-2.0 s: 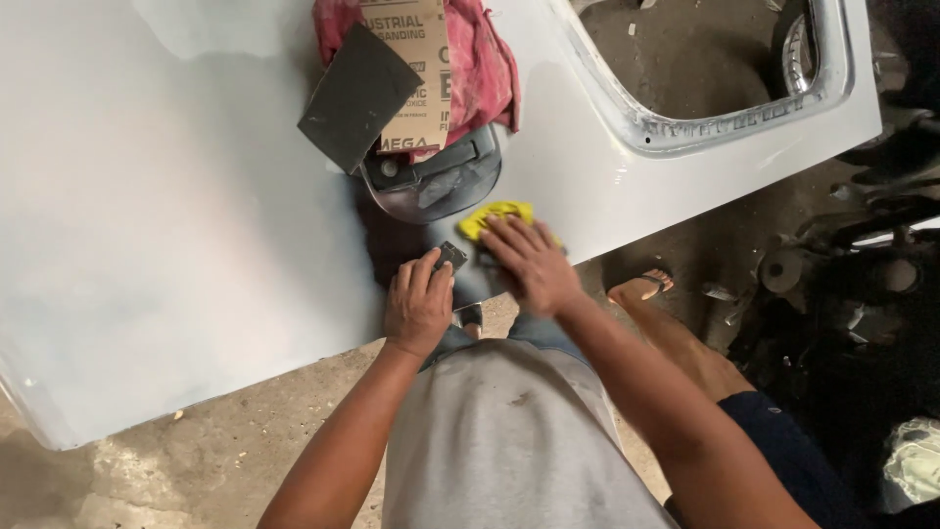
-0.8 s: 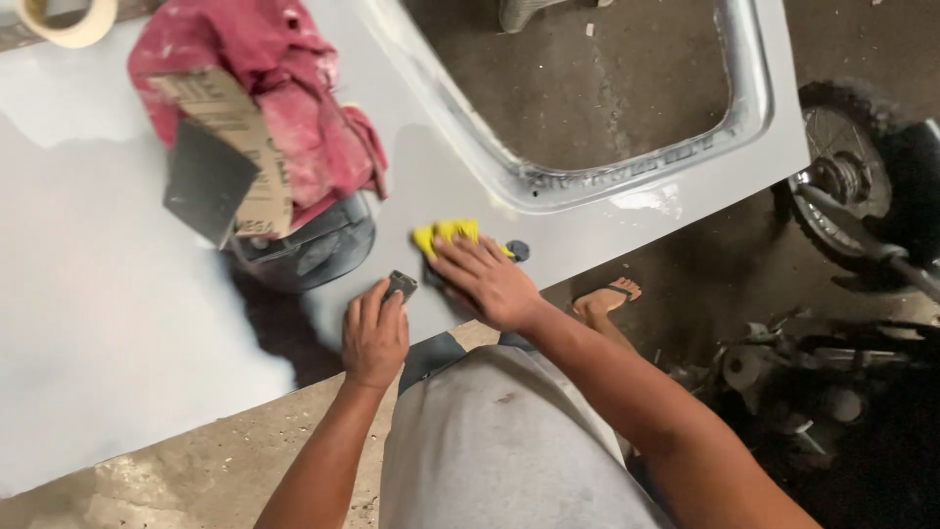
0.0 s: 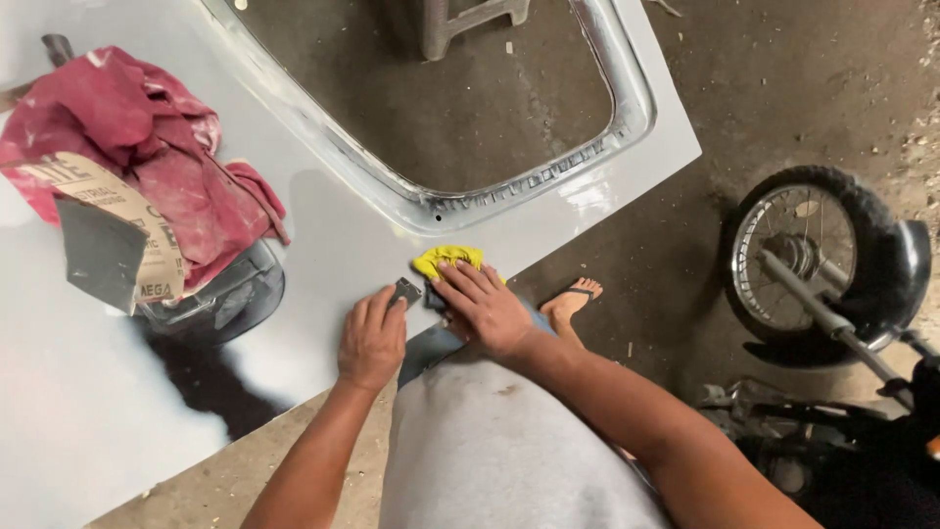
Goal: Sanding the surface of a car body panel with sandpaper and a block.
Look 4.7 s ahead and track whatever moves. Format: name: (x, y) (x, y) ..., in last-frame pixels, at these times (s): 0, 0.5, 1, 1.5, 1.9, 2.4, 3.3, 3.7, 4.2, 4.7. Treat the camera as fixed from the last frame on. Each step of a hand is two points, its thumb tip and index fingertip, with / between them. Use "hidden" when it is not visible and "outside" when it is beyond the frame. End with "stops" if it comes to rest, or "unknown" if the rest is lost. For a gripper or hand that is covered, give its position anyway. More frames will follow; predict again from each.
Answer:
small dark sanding block with sandpaper: (404, 294) (497, 246) (662, 148) (569, 188) (556, 207) (675, 122) (555, 217) (502, 254) (345, 341) (250, 355)
yellow and dark gray rag: (446, 272) (564, 197) (676, 102) (676, 119) (685, 130) (700, 100) (666, 122) (573, 210) (387, 314) (354, 304)
left hand: (404, 316)/(402, 300) (495, 266)/(497, 251) (662, 178)/(658, 170) (579, 191)/(576, 185) (574, 212)/(573, 202) (692, 149)/(681, 132) (575, 241)/(560, 224) (518, 276)/(503, 260) (362, 339)/(350, 339) (279, 364)/(268, 357)
right hand: (456, 315)/(440, 273) (562, 239)/(554, 200) (673, 142)/(673, 102) (673, 150)/(674, 113) (693, 159)/(681, 124) (726, 115)/(702, 95) (663, 155)/(658, 113) (590, 238)/(569, 205) (426, 334)/(385, 324) (377, 335)/(345, 307)

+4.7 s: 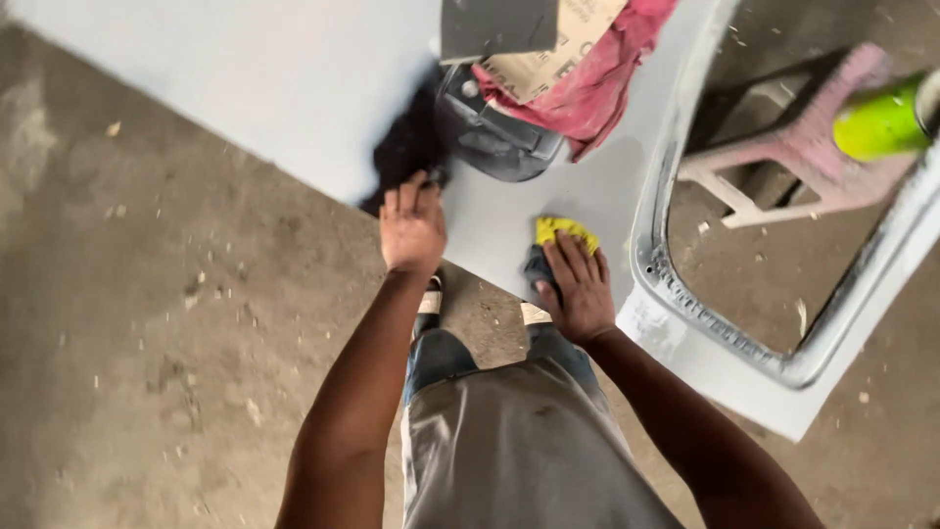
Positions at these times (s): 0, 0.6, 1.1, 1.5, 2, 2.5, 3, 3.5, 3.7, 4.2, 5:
small dark sanding block with sandpaper: (432, 178) (337, 135) (302, 109) (227, 12) (284, 28) (336, 41) (405, 4) (212, 9) (217, 55) outside outside
yellow and dark gray rag: (558, 247) (576, 232) (400, 182) (319, 27) (379, 114) (385, 111) (379, 137) (361, 43) outside outside outside
left hand: (436, 207)/(437, 194) (348, 162)/(345, 152) (306, 133)/(303, 121) (232, 45)/(232, 28) (267, 46)/(279, 33) (311, 51)/(327, 45) (381, 29)/(404, 21) (210, 47)/(221, 13) (196, 83)/(209, 50) outside outside
right hand: (540, 282)/(548, 241) (531, 252)/(567, 224) (387, 228)/(387, 178) (294, 86)/(300, 31) (337, 136)/(376, 107) (342, 125)/(384, 105) (330, 148)/(376, 129) (321, 78)/(349, 31) (284, 6)/outside (261, 8)/outside outside

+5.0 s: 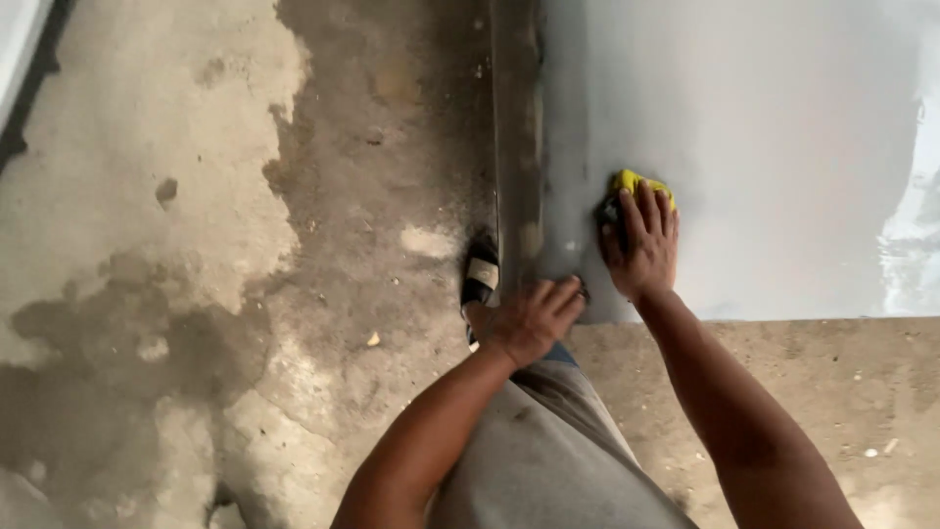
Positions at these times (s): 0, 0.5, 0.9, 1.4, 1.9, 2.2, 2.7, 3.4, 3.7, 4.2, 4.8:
small dark sanding block with sandpaper: (577, 291) (581, 146) (573, 51) (524, 6) outside outside outside outside outside outside outside
yellow and dark gray rag: (632, 201) (639, 189) (648, 212) (591, 124) outside outside outside outside outside outside outside
left hand: (557, 311)/(572, 287) (557, 177)/(582, 145) (546, 66)/(577, 47) outside outside outside outside outside outside outside outside
right hand: (604, 230)/(624, 189) (604, 211)/(630, 179) (609, 224)/(647, 202) (568, 108)/(605, 127) outside outside outside outside outside outside outside

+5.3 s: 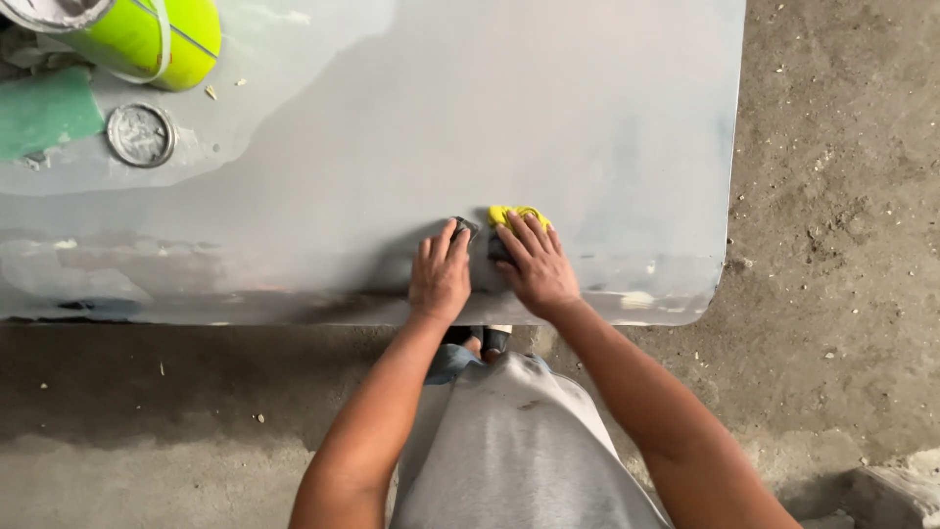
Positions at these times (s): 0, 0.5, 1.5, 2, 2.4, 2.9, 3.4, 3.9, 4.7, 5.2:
small dark sanding block with sandpaper: (463, 229) (414, 210) (454, 281) (613, 276) (605, 277) (587, 247) (590, 260) (582, 282) (584, 295) (586, 295)
yellow and dark gray rag: (514, 229) (567, 213) (592, 278) (684, 287) (781, 253) (690, 233) (653, 253) (634, 269) (639, 286) (640, 287)
left hand: (457, 257)/(456, 227) (420, 245)/(415, 210) (469, 317)/(462, 284) (607, 315)/(609, 277) (609, 317)/(602, 278) (587, 287)/(583, 251) (589, 314)/(577, 286) (590, 325)/(580, 288) (595, 331)/(587, 306) (589, 329)/(593, 304)
right hand: (507, 261)/(510, 220) (540, 232)/(567, 203) (587, 307)/(592, 263) (678, 323)/(677, 274) (740, 278)/(770, 237) (657, 271)/(683, 226) (615, 322)/(606, 295) (615, 324)/(618, 278) (627, 347)/(627, 298) (627, 350)/(625, 305)

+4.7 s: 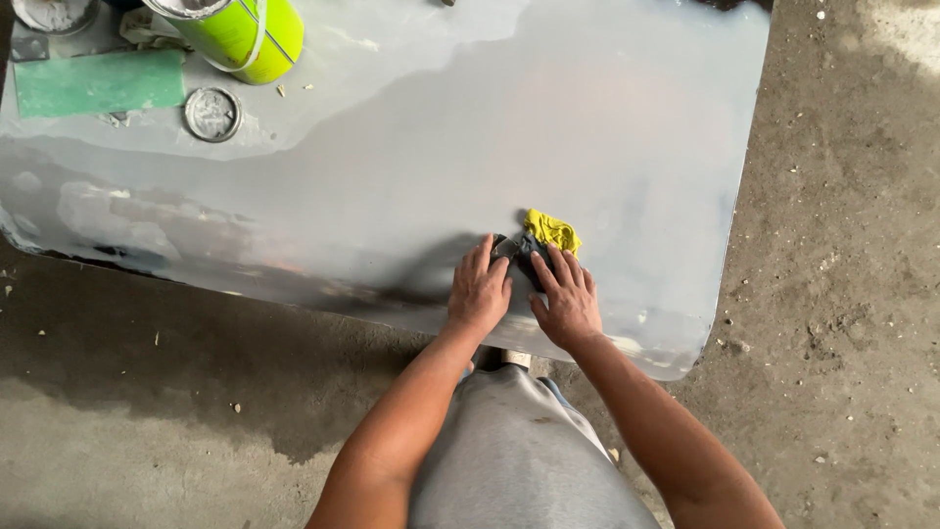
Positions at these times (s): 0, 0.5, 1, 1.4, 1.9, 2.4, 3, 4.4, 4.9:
small dark sanding block with sandpaper: (504, 248) (506, 250) (515, 285) stops
yellow and dark gray rag: (548, 242) (548, 244) (571, 285) stops
left hand: (508, 282)/(504, 257) (504, 280)/(511, 258) (495, 324)/(477, 284) (498, 414)/(453, 389) (545, 505)/(503, 483) outside/(587, 513) (468, 407)/(479, 409) (457, 337)/(462, 347) (454, 364)/(456, 369)
right hand: (533, 299)/(536, 252) (532, 303)/(534, 258) (534, 362)/(516, 331) (570, 440)/(543, 411) outside/(615, 513) outside (665, 458)/(649, 465) (604, 366)/(592, 382) (601, 390)/(593, 403)

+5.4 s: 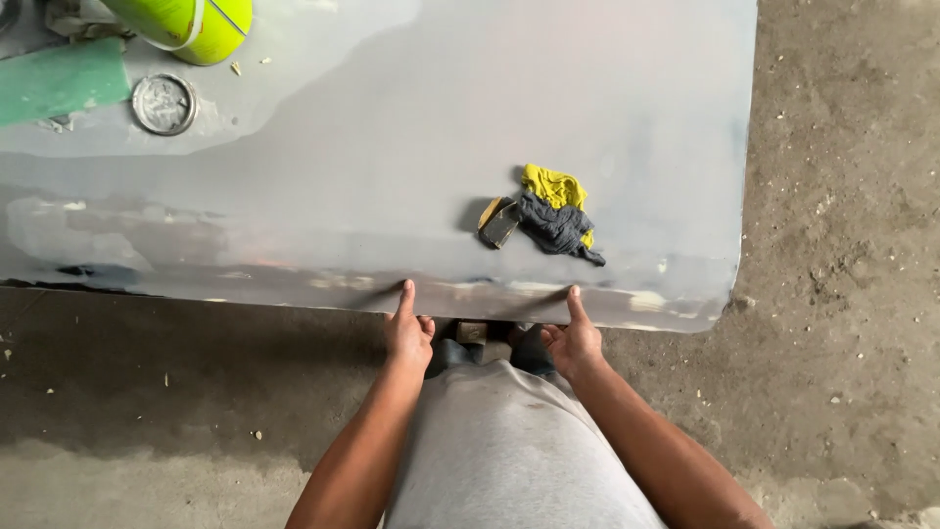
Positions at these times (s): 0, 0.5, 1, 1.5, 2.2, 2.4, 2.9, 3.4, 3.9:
left hand: (407, 282)/(407, 296) (430, 277)/(432, 293) (435, 227)/(444, 247) (473, 227)/(484, 245) (711, 174)/(710, 175) (761, 144)/(758, 140) (853, 112)/(854, 92) outside outside
right hand: (575, 289)/(564, 306) (587, 291)/(575, 310) (590, 233)/(577, 264) (704, 184)/(713, 165) (887, 63)/(843, 89) (918, 20)/(879, 43) outside outside outside

